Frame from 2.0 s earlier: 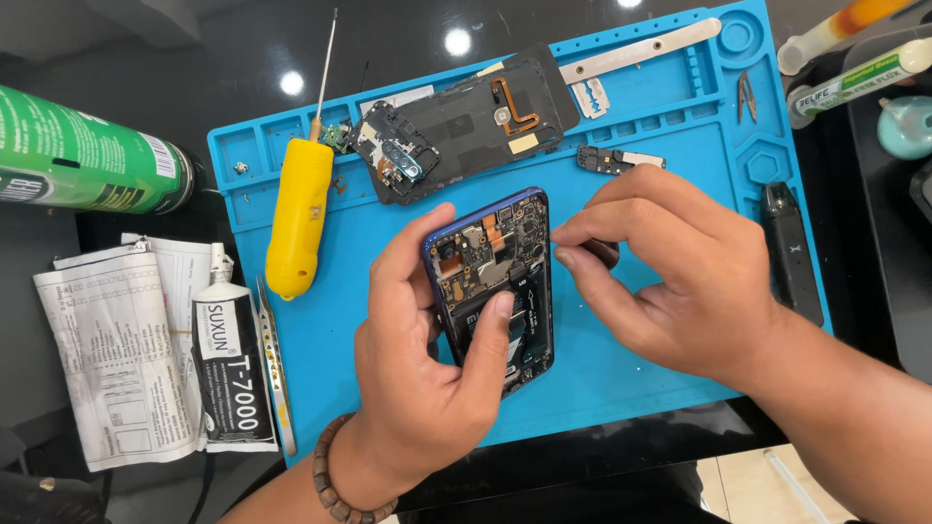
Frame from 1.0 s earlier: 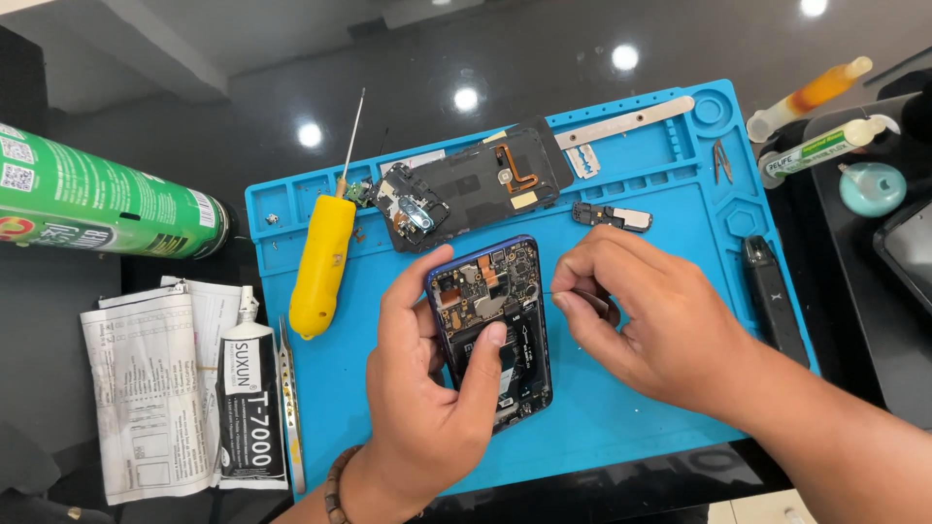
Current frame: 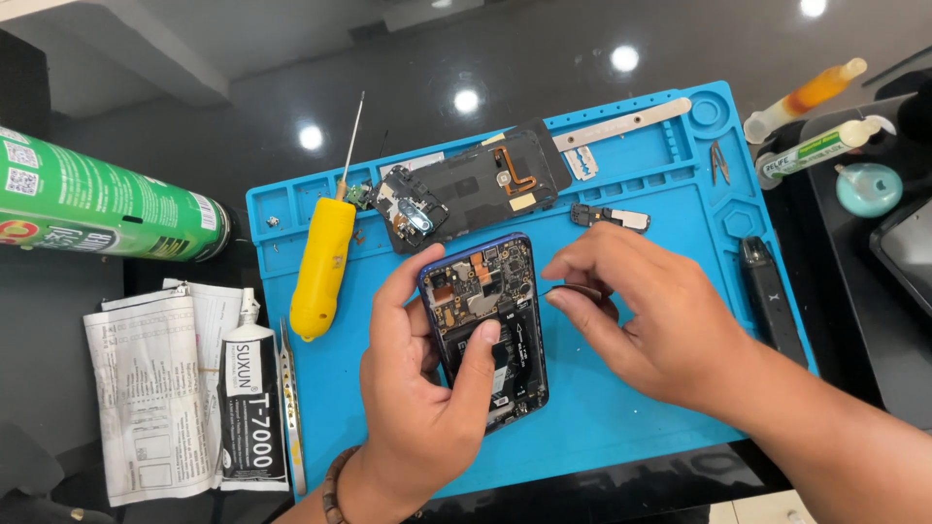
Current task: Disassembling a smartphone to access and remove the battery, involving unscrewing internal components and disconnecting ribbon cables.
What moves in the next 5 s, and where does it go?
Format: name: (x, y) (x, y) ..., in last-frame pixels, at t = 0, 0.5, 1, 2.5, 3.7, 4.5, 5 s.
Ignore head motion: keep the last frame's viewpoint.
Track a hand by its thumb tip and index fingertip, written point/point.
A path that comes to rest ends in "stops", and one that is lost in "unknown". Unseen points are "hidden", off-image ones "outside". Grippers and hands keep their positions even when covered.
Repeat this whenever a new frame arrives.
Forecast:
opened blue smartphone body: (486, 332) (501, 335) (504, 336) (518, 342) (518, 340) (510, 334) (514, 331)
phone motherboard: (479, 287) (500, 291) (503, 291) (513, 292) stops
thin metal pry pick: (581, 291) (579, 260) (573, 282) (510, 349) (558, 319) hidden hidden
left hand: (492, 329)/(441, 254) (504, 332)/(466, 253) (501, 336)/(466, 253) (498, 351)/(469, 254) (492, 336)/(466, 246) (487, 338)/(461, 248) (489, 340)/(475, 255)
right hand: (558, 295)/(557, 282) (585, 269)/(600, 234) (580, 284)/(587, 268) (530, 364)/(534, 353) (574, 324)/(593, 330) (572, 292)/(558, 280) (570, 312)/(555, 316)

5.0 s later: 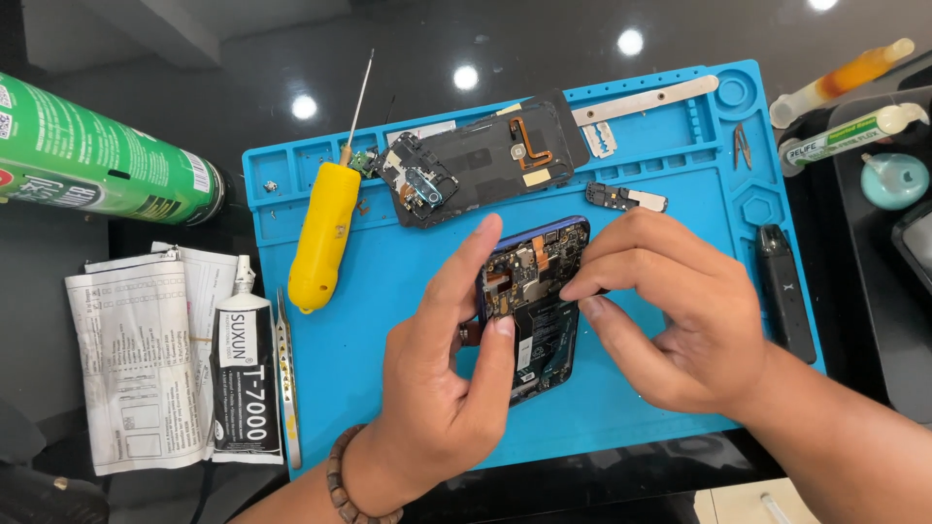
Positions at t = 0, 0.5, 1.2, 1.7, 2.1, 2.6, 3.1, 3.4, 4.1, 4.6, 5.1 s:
opened blue smartphone body: (532, 311) (529, 304) (530, 304) (531, 286) (534, 290) (530, 305) (527, 307) (525, 309) (530, 297) stops
phone motherboard: (532, 268) (529, 261) (524, 260) (525, 249) (525, 281) (530, 310) (523, 279) (520, 269) (521, 255) stops
left hand: (504, 319)/(494, 229) (500, 319)/(474, 266) (497, 319)/(481, 291) (495, 298)/(481, 267) (497, 308)/(474, 288) (504, 322)/(494, 313) (490, 317)/(473, 294) (486, 310)/(469, 283) (487, 303)/(466, 274) (494, 308)/(473, 282) (499, 301)/(486, 279)
right hand: (590, 294)/(575, 297) (612, 272)/(599, 274) (575, 280)/(611, 307) (582, 276)/(595, 296) (588, 309)/(596, 298) (586, 321)/(577, 301) (583, 321)/(601, 317) (574, 323)/(575, 302) (586, 297)/(578, 296) (589, 292)/(595, 306) (591, 283)/(585, 293)

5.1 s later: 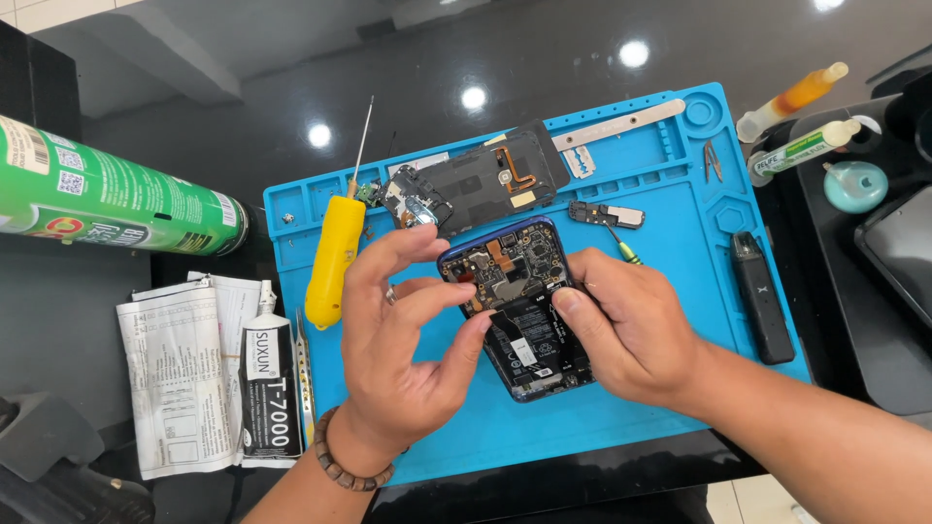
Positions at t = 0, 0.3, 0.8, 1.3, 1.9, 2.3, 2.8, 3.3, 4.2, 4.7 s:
phone motherboard: (507, 269) (506, 266) (507, 269) (506, 274) (504, 276) (505, 278) (510, 299) (510, 321) (503, 298) (502, 294)
left hand: (481, 313)/(468, 294) (483, 319)/(467, 296) (487, 326)/(469, 299) (486, 330)/(468, 303) (484, 331)/(466, 304) (484, 335)/(465, 304) (486, 339)/(467, 322) (490, 343)/(475, 343) (486, 350)/(457, 339) (486, 345)/(455, 331)
right hand: (566, 294)/(564, 303) (565, 290)/(567, 304) (565, 290)/(569, 307) (563, 294)/(570, 313) (561, 294)/(569, 316) (565, 300)/(563, 311) (573, 324)/(580, 319) (571, 343)/(571, 321) (563, 320)/(573, 322) (561, 316)/(581, 330)

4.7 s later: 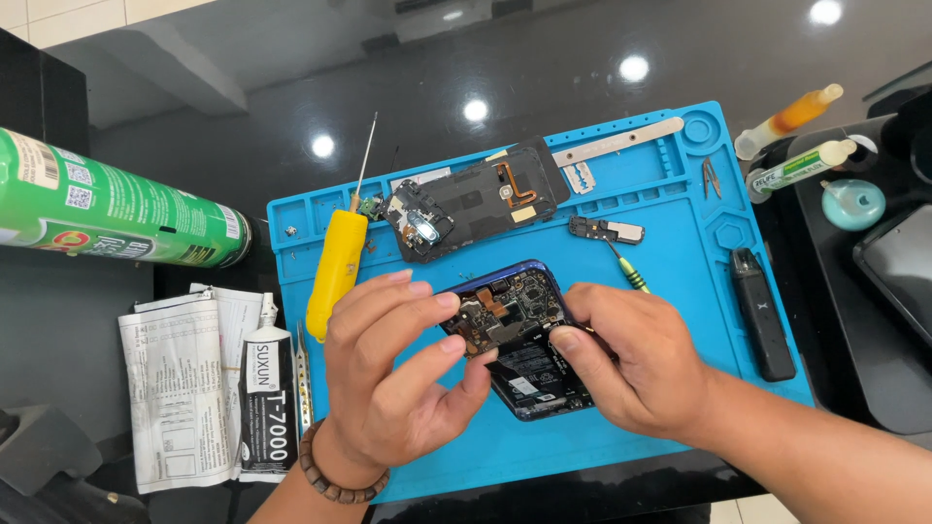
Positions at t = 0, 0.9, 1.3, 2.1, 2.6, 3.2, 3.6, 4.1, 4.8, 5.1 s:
opened blue smartphone body: (524, 339) (520, 332) (520, 319) (515, 329) (515, 336) (500, 340) (449, 342) (483, 360) (495, 357) (498, 362)
phone motherboard: (502, 310) (499, 299) (499, 310) (498, 305) (504, 302) (488, 314) (434, 292) (483, 320) (498, 332) (501, 336)
left hand: (486, 361)/(455, 348) (487, 344)/(448, 329) (489, 324)/(458, 299) (449, 337)/(438, 266) (461, 333)/(466, 288) (471, 331)/(466, 299) (419, 291)/(417, 260) (473, 322)/(470, 281) (492, 345)/(485, 299) (493, 341)/(490, 288)
right hand: (562, 333)/(582, 346) (559, 323)/(574, 339) (556, 352)/(563, 338) (565, 340)/(567, 326) (570, 325)/(586, 340) (544, 344)/(568, 346) (526, 348)/(532, 338) (562, 324)/(576, 278) (566, 329)/(587, 252) (569, 342)/(586, 263)

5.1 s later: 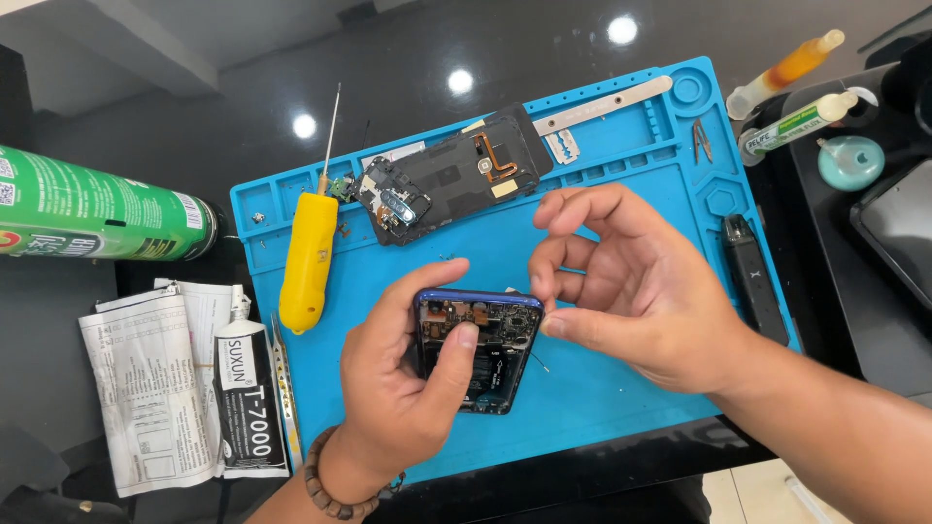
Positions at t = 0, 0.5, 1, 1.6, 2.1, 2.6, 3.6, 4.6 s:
phone motherboard: (478, 322) (491, 320) (473, 302) (466, 298) stops
SIM card tray: hidden hidden (536, 293) (531, 283) (536, 285) (539, 287) (551, 287) (594, 177)
left hand: (468, 327)/(465, 271) (480, 322)/(476, 269) (463, 305)/(454, 256) (455, 303)/(447, 258) (454, 309)/(442, 264) (452, 310)/(438, 265) (452, 312)/(438, 267) (451, 312)/(441, 258)
right hand: (548, 325)/(564, 240) (555, 324)/(554, 240) (541, 314)/(545, 232) (539, 293)/(534, 284) (529, 303)/(531, 285) (535, 300)/(527, 285) (535, 302)/(523, 284) (616, 166)/(610, 166)

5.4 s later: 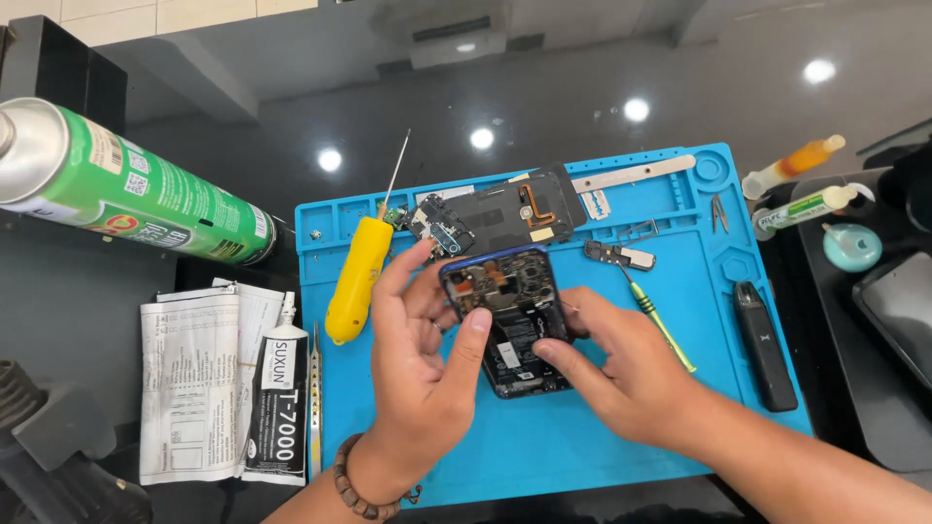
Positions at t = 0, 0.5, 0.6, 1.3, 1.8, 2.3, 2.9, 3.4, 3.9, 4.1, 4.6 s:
opened blue smartphone body: (510, 320) (525, 309) (527, 310) (526, 311) (521, 329) (507, 418) (510, 414) (518, 413) stops
phone motherboard: (499, 282) (520, 270) (522, 269) (507, 271) (442, 245) (487, 260) (505, 269) (542, 304) (499, 312) (485, 311) (499, 313)
left hand: (481, 318)/(434, 249) (476, 313)/(477, 277) (478, 305)/(480, 276) (480, 306)/(464, 291) (416, 289)/(395, 274) (463, 300)/(449, 287) (478, 306)/(455, 277) (503, 324)/(482, 294) (509, 333)/(503, 303) (494, 314)/(493, 290) (509, 330)/(509, 270)
right hand: (544, 346)/(532, 317) (557, 343)/(554, 303) (558, 343)/(555, 303) (556, 340)/(556, 308) (554, 337)/(530, 305) (512, 413)/(489, 371) (509, 432)/(490, 364) (559, 330)/(567, 335) (530, 357)/(530, 335) (575, 308)/(571, 284) (554, 318)/(548, 281)

